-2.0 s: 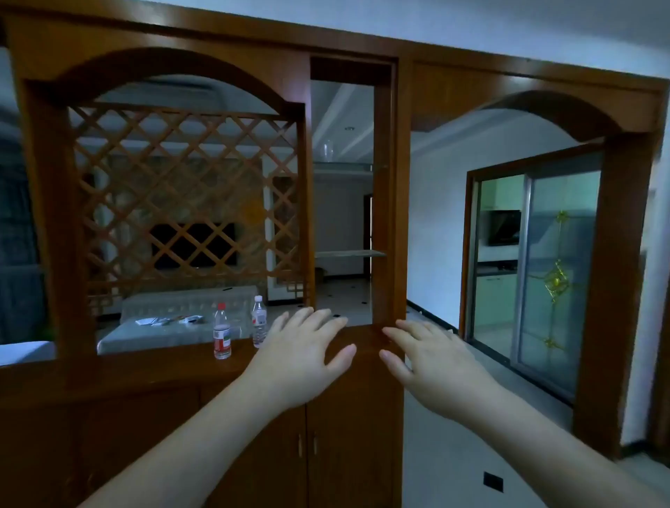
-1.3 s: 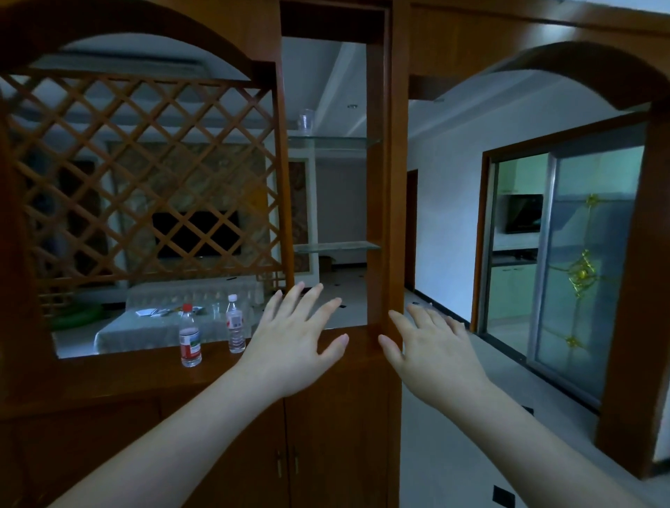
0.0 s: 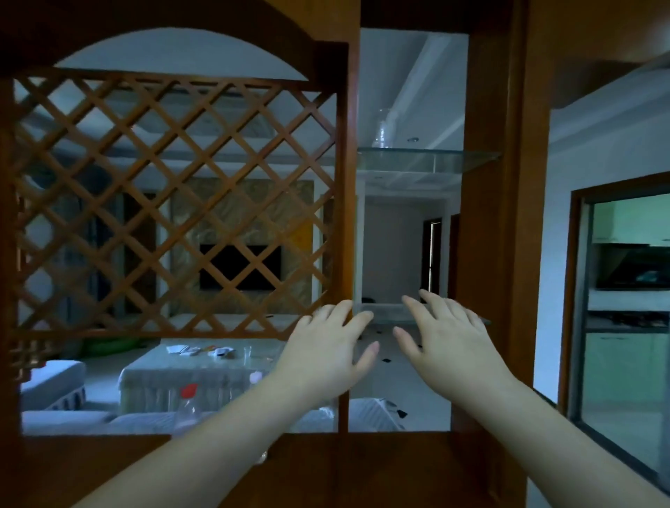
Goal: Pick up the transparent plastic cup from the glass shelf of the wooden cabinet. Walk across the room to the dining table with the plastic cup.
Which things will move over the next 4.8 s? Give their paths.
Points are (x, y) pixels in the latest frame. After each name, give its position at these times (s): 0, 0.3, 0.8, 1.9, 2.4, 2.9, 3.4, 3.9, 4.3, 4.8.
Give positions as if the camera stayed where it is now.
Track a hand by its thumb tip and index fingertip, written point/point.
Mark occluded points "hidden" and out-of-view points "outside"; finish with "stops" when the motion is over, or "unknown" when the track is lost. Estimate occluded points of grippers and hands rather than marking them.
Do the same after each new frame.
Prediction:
transparent plastic cup: (384, 129) (384, 129) (384, 129) (384, 129) (386, 120) (409, 120) (448, 177) (439, 225) (439, 257) outside
left hand: (377, 340)/(369, 305) (405, 277)/(397, 252) (387, 205)/(382, 185) (364, 165)/(357, 128) (359, 170)/(356, 133) (408, 172)/(391, 144) (449, 202)/(432, 185) (449, 258)/(431, 231) (444, 299)/(434, 264) outside
right hand: (394, 325)/(403, 292) (423, 279)/(428, 248) (410, 198)/(416, 175) (370, 125)/(408, 106) (372, 117)/(407, 99) (397, 114)/(423, 84) (452, 172)/(459, 147) (458, 204)/(451, 189) (451, 226)/(457, 213) unknown

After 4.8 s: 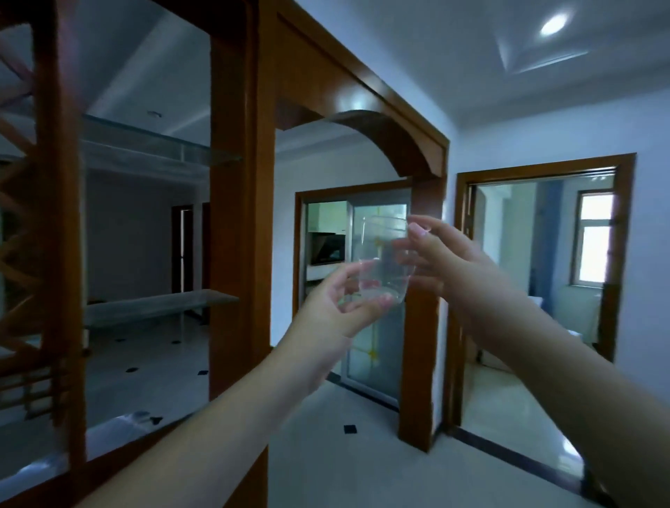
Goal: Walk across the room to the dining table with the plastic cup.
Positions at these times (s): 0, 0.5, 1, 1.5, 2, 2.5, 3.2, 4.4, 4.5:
transparent plastic cup: (385, 259) outside outside hidden hidden hidden hidden hidden hidden
left hand: (391, 293)/(375, 256) outside outside unknown
right hand: (409, 233)/(403, 218) outside unknown

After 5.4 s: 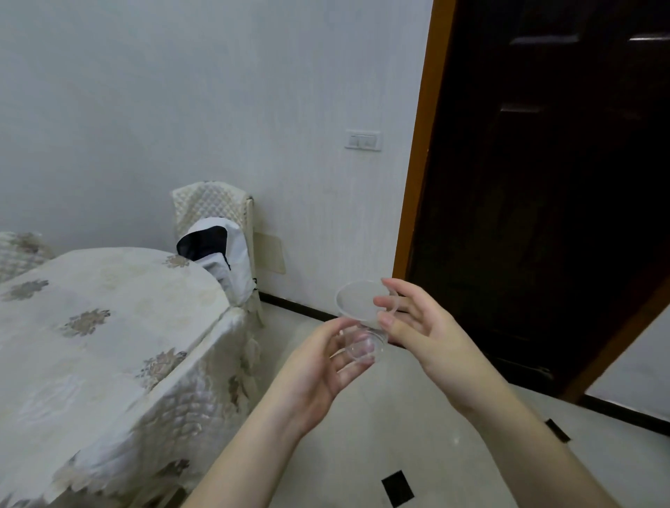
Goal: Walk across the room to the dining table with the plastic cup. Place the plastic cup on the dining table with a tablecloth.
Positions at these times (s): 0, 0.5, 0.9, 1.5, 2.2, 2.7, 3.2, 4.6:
transparent plastic cup: (364, 318) (383, 230) (317, 211) (267, 193) (244, 191) (180, 227) (144, 272) (142, 331)
left hand: (360, 324)/(368, 323) (378, 233)/(378, 237) (313, 215)/(317, 219) (265, 193)/(268, 200) (241, 195)/(243, 200) (172, 240)/(171, 241) (136, 284)/(135, 290) (130, 352)/(132, 341)
right hand: (378, 314)/(383, 277) (396, 220)/(394, 203) (325, 201)/(321, 191) (272, 186)/(269, 177) (252, 182)/(240, 180) (192, 214)/(172, 212) (155, 261)/(131, 256) (147, 324)/(124, 332)

